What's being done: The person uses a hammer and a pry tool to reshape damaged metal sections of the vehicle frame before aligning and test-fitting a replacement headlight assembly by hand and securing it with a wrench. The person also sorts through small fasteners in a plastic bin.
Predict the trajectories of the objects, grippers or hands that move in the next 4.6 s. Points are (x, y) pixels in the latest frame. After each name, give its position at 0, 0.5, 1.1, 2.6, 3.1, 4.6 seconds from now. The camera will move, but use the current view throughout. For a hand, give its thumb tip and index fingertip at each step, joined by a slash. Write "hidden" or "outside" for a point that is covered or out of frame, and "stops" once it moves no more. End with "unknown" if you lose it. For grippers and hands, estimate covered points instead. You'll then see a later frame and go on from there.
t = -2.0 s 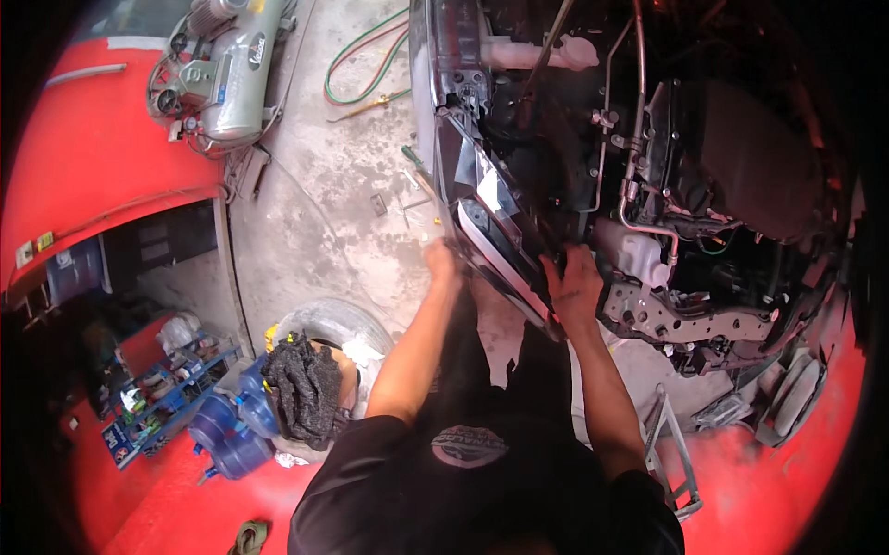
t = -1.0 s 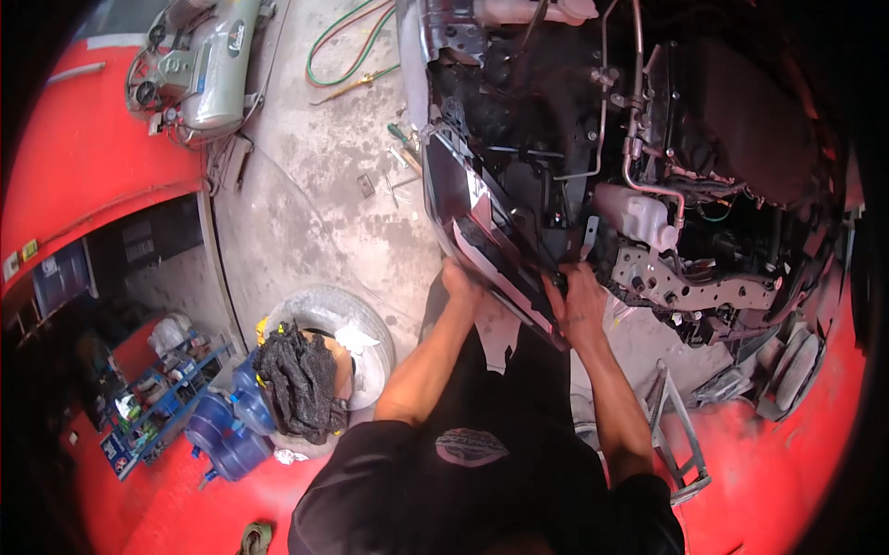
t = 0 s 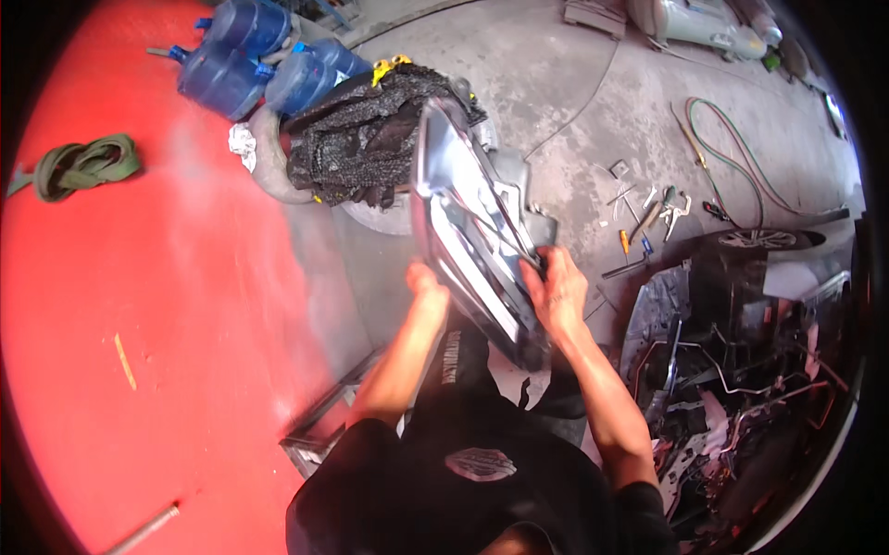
headlight assembly: (479, 233) (378, 153) (384, 169) hidden hidden hidden
ball-peen hammer: hidden hidden (638, 274) (638, 274) (632, 272) (642, 399)
long black-handled screwdriver: (521, 239) (394, 107) (460, 184) (592, 290) hidden (615, 312)
left hand: (418, 248)/(432, 235) (329, 149)/(335, 152) (330, 163)/(327, 169) (642, 280)/(643, 282) (618, 244)/(617, 240) (703, 416)/(707, 419)
right hand: (526, 267)/(541, 252) (388, 130)/(402, 128) (455, 221)/(466, 219) (574, 298)/(576, 299) (609, 262)/(613, 263) (613, 414)/(628, 417)

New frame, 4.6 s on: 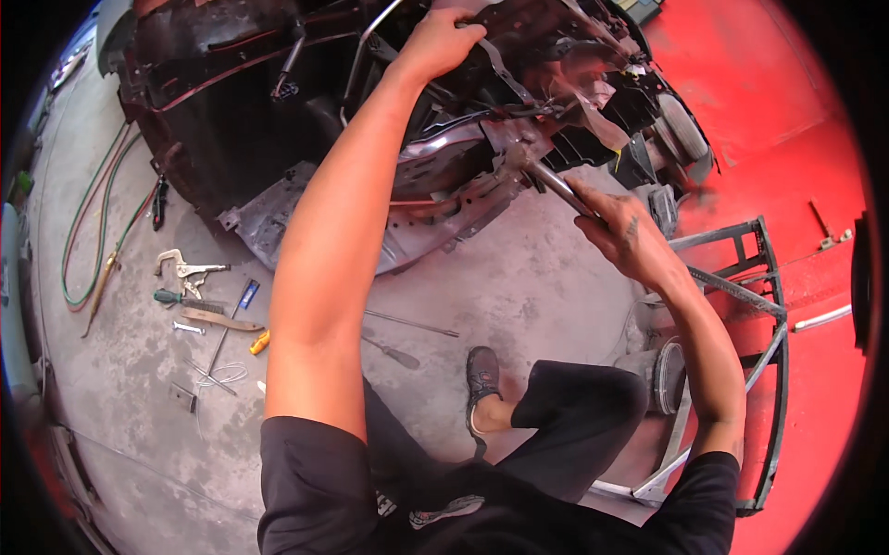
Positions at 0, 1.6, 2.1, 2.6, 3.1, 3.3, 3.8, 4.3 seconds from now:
ball-peen hammer: (556, 185) (539, 221) (544, 193) (551, 177) (549, 190) (551, 203) (542, 207) (545, 197)
right hand: (588, 226)/(573, 187) (586, 223)/(566, 195) (580, 217)/(564, 189) (586, 204)/(572, 177) (587, 212)/(574, 191) (585, 223)/(575, 200) (582, 213)/(571, 190) (584, 214)/(574, 193)

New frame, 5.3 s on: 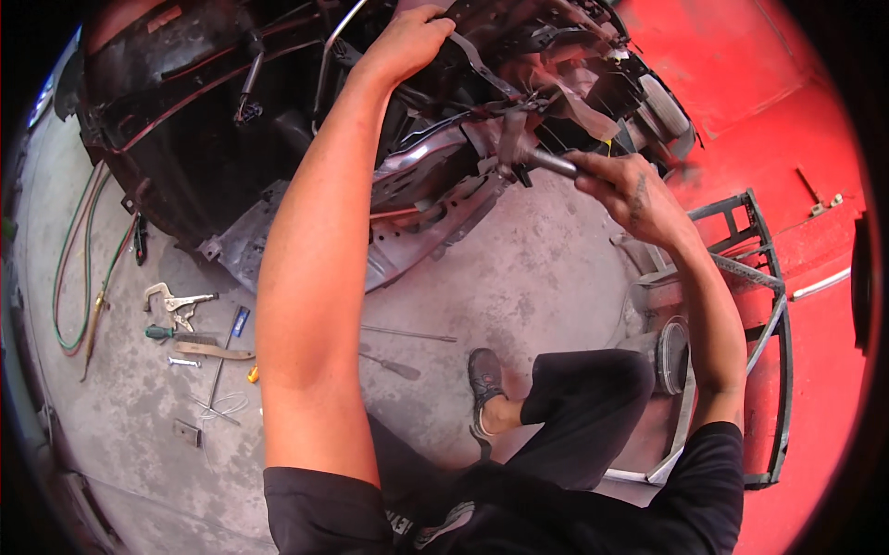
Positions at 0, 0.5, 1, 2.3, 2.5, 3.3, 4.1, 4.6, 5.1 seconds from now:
ball-peen hammer: (547, 161) (509, 283) (441, 332) (404, 334) (376, 358) (586, 347) hidden hidden hidden
left hand: (447, 21)/(442, 10) (441, 23)/(438, 16) (457, 107)/(479, 71) unknown
right hand: (580, 191)/(569, 166) (527, 306)/(520, 286) (455, 342)/(443, 329) (428, 370)/(416, 341) (408, 380)/(405, 365) (569, 437)/(539, 415) unknown

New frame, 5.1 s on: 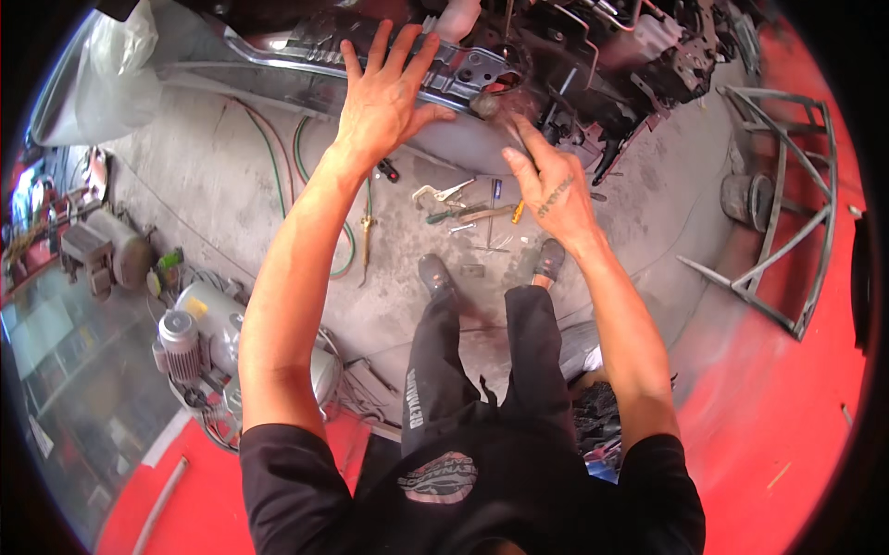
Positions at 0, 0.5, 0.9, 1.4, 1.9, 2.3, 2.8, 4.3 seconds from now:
ball-peen hammer: (508, 128) (497, 119) (499, 118) (529, 156) (540, 154) (542, 170) (524, 154) (524, 146)
left hand: (449, 112)/(437, 35) (440, 113)/(436, 38) (434, 112)/(438, 35) (431, 111)/(433, 34) (440, 110)/(434, 34) (497, 72)/(490, 47) (493, 61)/(485, 45) (490, 43)/(472, 39)
right hand: (513, 157)/(518, 122) (499, 148)/(510, 112) (499, 148)/(513, 107) (532, 179)/(537, 146) (523, 165)/(536, 154) (525, 171)/(529, 154) (513, 166)/(515, 152) (516, 161)/(512, 149)

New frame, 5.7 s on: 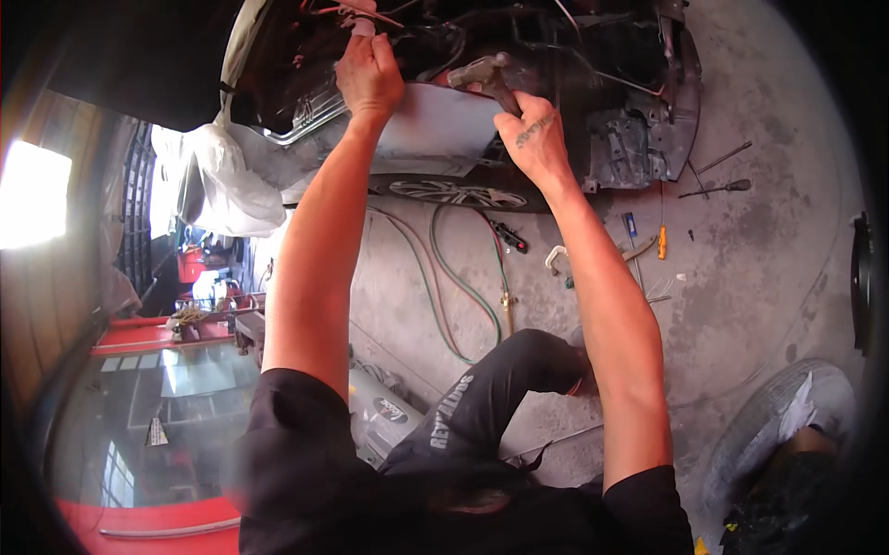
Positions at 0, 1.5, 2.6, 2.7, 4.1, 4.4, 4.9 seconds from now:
ball-peen hammer: (503, 96) (609, 236) (564, 112) (606, 128) (694, 251) (683, 253) (672, 242)
left hand: (392, 46)/(383, 37) (414, 98)/(388, 58) (432, 125)/(385, 64) (438, 123)/(393, 63) (445, 116)/(353, 75) (707, 297)/(665, 304) (845, 330)/(832, 343)
right hand: (505, 113)/(509, 111) (595, 262)/(606, 251) (579, 114)/(582, 124) (603, 142)/(604, 151) (699, 271)/(697, 270) (696, 256)/(692, 259) (705, 240)/(693, 239)

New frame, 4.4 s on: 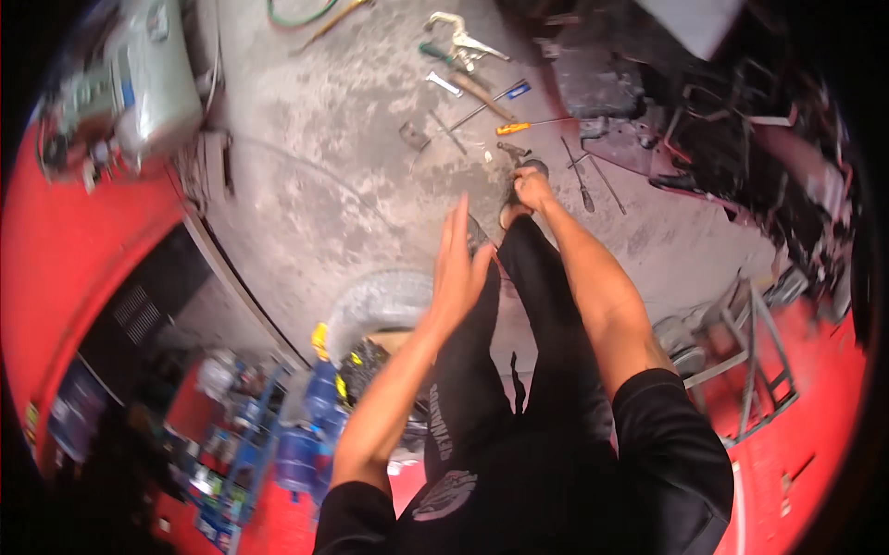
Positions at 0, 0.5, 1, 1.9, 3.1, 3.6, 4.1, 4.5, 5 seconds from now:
headlight assembly: (423, 416) (423, 416) (423, 416) (424, 407) (717, 408) (802, 259) (785, 245) (761, 227) (744, 207)
ball-peen hammer: (521, 164) (524, 138) (503, 158) (503, 158) (503, 158) (503, 158) (503, 158) hidden hidden
left hand: (501, 248)/(476, 206) (523, 368)/(510, 356) (471, 431)/(473, 427) (432, 431)/(433, 421) (602, 446)/(648, 353) (729, 274)/(744, 238) (698, 241)/(704, 208) (690, 242)/(674, 181) (675, 228)/(647, 160)
right hand: (522, 175)/(517, 169) (538, 172)/(534, 155) (489, 321)/(476, 318) (447, 420)/(442, 379) (753, 448)/(802, 355) (839, 288)/(836, 201) (841, 277)/(832, 194) (815, 258)/(804, 177) (814, 248)/(789, 158)

